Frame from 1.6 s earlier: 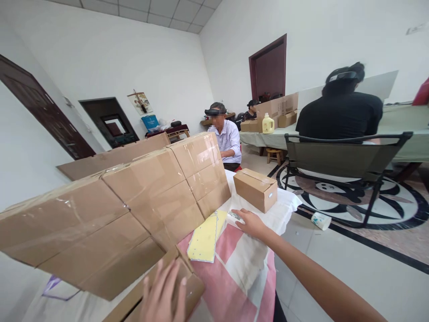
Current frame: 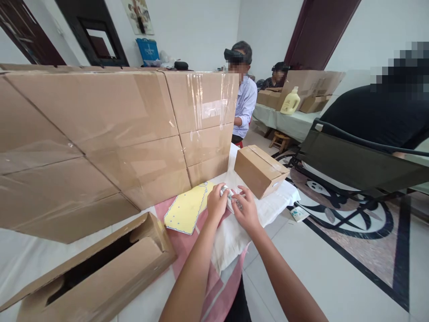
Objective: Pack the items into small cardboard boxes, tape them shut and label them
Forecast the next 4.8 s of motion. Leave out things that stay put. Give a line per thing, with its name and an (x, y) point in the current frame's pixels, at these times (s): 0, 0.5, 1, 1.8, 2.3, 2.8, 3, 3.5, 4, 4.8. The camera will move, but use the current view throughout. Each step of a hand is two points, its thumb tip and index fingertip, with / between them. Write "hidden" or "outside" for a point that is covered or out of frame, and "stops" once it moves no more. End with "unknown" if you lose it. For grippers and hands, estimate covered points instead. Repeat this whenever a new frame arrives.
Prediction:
left hand: (226, 189)/(227, 185) (226, 189)/(227, 185) (228, 191)/(227, 185) (226, 190)/(227, 186) (225, 190)/(227, 186) (236, 207)/(224, 183) (236, 207)/(224, 183) (237, 205)/(225, 183) (236, 206)/(224, 184) (237, 208)/(226, 186)
right hand: (234, 201)/(231, 197) (235, 198)/(239, 188) (236, 197)/(239, 188) (233, 190)/(236, 202) (229, 189)/(233, 202) (232, 197)/(235, 201) (233, 195)/(235, 200) (235, 198)/(239, 206) (237, 200)/(240, 209) (237, 201)/(237, 210)

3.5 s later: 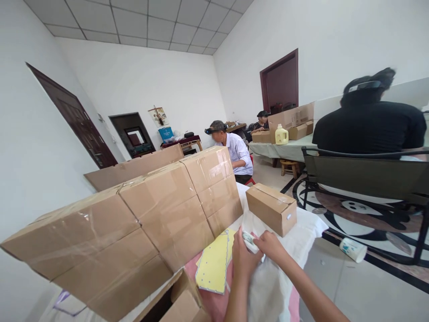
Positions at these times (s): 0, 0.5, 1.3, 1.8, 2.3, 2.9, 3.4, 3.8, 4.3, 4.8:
right hand: (256, 241)/(262, 250) (259, 243)/(264, 253) (258, 243)/(262, 254) (258, 245)/(262, 252) (259, 245)/(263, 253) (258, 247)/(264, 254) (258, 244)/(264, 253) (258, 246)/(263, 251) (261, 250)/(266, 253) (263, 256)/(269, 255)

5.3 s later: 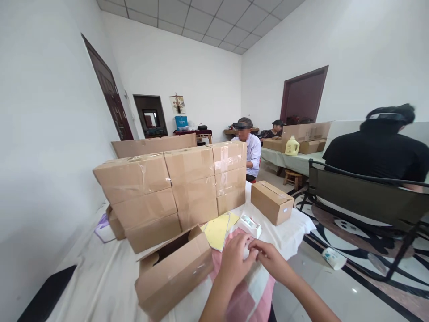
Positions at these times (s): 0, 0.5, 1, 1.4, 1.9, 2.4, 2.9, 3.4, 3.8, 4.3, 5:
small brown cardboard box: (176, 271) (176, 271) (176, 271) (172, 269) (172, 266) (171, 265) (172, 265) (172, 265) (173, 265) stops
left hand: (253, 251)/(255, 243) (218, 280)/(224, 281) outside (129, 279)/(130, 289) (156, 261)/(151, 267) (156, 260)/(148, 261) (159, 265)/(152, 265) (148, 266)/(150, 266) (152, 267)/(150, 266) (156, 268)/(149, 265) (161, 268)/(153, 269)
right hand: (256, 254)/(250, 254) (223, 275)/(222, 285) (226, 241)/(231, 255) (170, 252)/(166, 240) (169, 258)/(167, 243) (170, 257)/(168, 243) (170, 257)/(168, 243) (170, 258)/(165, 249) stops

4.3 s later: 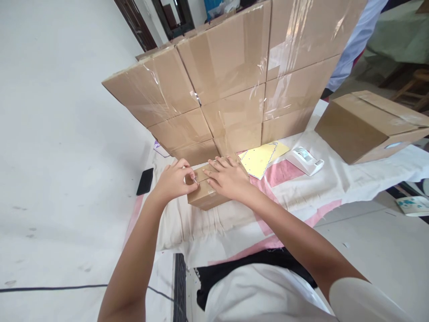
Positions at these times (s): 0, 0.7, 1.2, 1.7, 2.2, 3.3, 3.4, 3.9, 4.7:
small brown cardboard box: (211, 186) (211, 186) (211, 185) (212, 185) (221, 189) (343, 114) stops
small brown cardboard box: hidden hidden hidden hidden hidden hidden hidden (167, 137) (124, 131)
purple tissue pack: (160, 148) (160, 148) (160, 148) (160, 148) (160, 148) (160, 148) (160, 148) (160, 148) (115, 152)
left hand: (197, 184)/(192, 181) (200, 186)/(195, 185) (200, 185)/(194, 181) (201, 177)/(201, 174) (213, 183)/(212, 177) (218, 180)/(225, 180) (207, 186)/(211, 192) (149, 148)/(146, 146) (115, 160)/(112, 151)
right hand: (208, 179)/(204, 171) (209, 180)/(205, 171) (208, 179)/(204, 170) (208, 179)/(205, 171) (226, 203)/(221, 174) (329, 100)/(360, 79) (335, 106)/(362, 87) (158, 174)/(154, 159) (127, 139)/(111, 126)

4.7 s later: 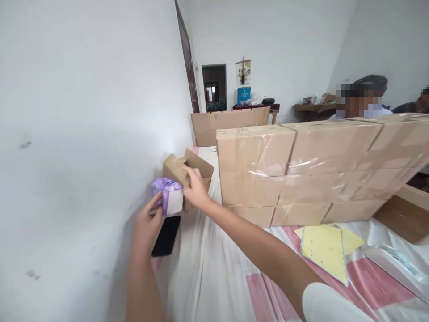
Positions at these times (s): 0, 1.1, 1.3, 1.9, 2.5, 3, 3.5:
small brown cardboard box: (190, 176) outside outside outside outside (366, 319) (365, 320)
purple tissue pack: (168, 196) outside outside outside (348, 276) (328, 278) (322, 275)
left hand: (162, 205)/(162, 193) outside outside outside/(350, 306) outside outside outside
right hand: (188, 185)/(180, 168) outside/(428, 282) outside outside (374, 300)/(336, 250) (357, 296)/(318, 264) (356, 303)/(313, 262)

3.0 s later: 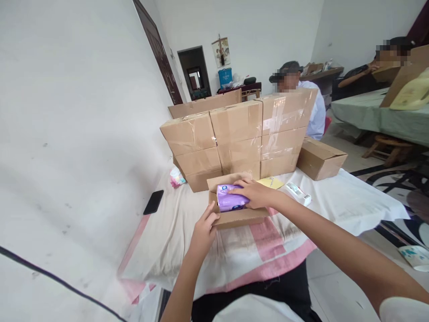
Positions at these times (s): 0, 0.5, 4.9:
right hand: (246, 203)/(227, 192) (245, 207)/(227, 192) (273, 182)/(270, 180)

